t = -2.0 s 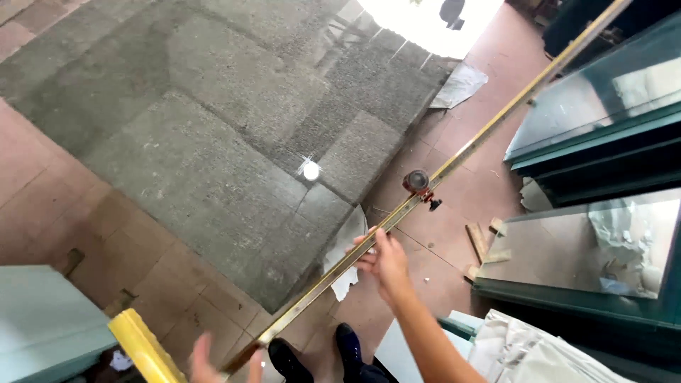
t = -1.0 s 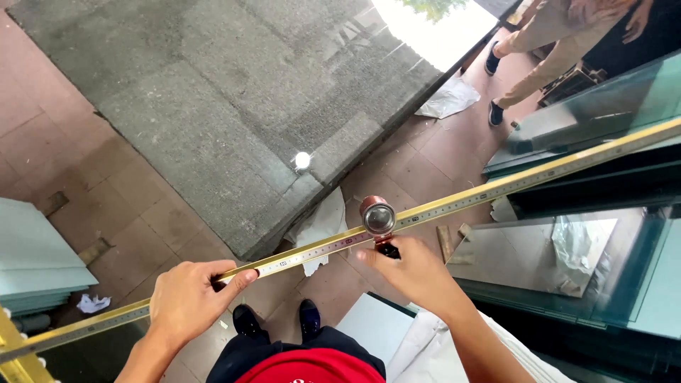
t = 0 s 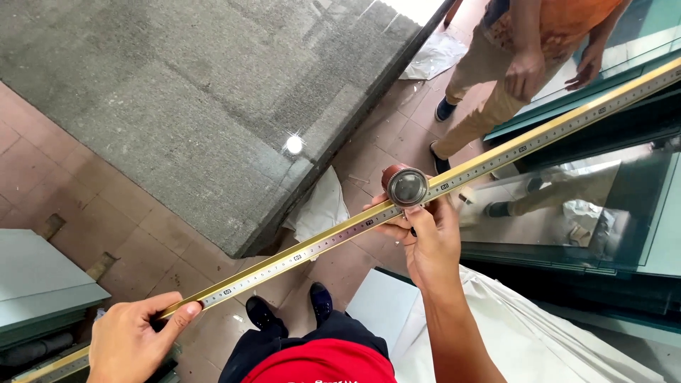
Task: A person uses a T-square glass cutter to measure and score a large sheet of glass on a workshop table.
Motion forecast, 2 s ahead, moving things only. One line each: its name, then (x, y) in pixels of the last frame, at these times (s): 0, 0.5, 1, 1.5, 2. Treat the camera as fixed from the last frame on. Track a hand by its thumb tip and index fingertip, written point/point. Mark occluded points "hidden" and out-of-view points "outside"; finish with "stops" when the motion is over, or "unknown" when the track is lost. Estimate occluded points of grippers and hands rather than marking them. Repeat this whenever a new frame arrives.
yellow T-square glass cutter: (406, 202) (391, 204) (376, 194) (355, 181) (267, 117)
left hand: (196, 300)/(189, 318) (188, 302)/(181, 322) (179, 300)/(169, 325) (172, 301)/(168, 316) (121, 222)/(116, 242)
right hand: (406, 199)/(403, 181) (394, 201)/(391, 182) (377, 220)/(394, 202) (371, 189)/(366, 222) (202, 180)/(189, 180)

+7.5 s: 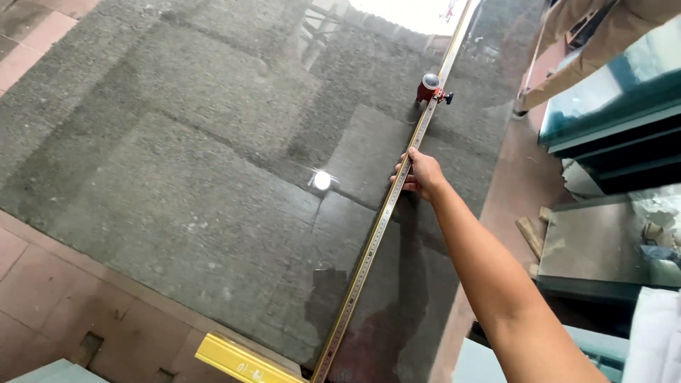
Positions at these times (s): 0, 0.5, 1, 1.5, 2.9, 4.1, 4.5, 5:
yellow T-square glass cutter: (431, 109) (545, 170) (651, 249) outside outside outside outside outside
right hand: (411, 148)/(402, 157) (528, 204)/(515, 212) (563, 317)/(543, 318) outside outside outside outside outside

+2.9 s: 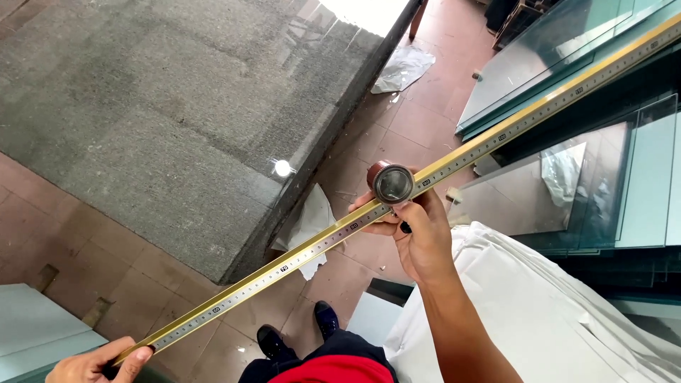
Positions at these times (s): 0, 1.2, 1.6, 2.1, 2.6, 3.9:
yellow T-square glass cutter: (394, 198) (378, 196) (354, 201) (298, 197) (168, 119) (67, 16)
left hand: (151, 336)/(129, 371) (145, 338)/(129, 367) (140, 333)/(120, 362) (145, 289)/(134, 311) outside (19, 163)/outside
right hand: (395, 200)/(389, 179) (389, 213)/(394, 193) (376, 206)/(365, 237) (223, 250)/(203, 254) (235, 126)/(221, 135) outside

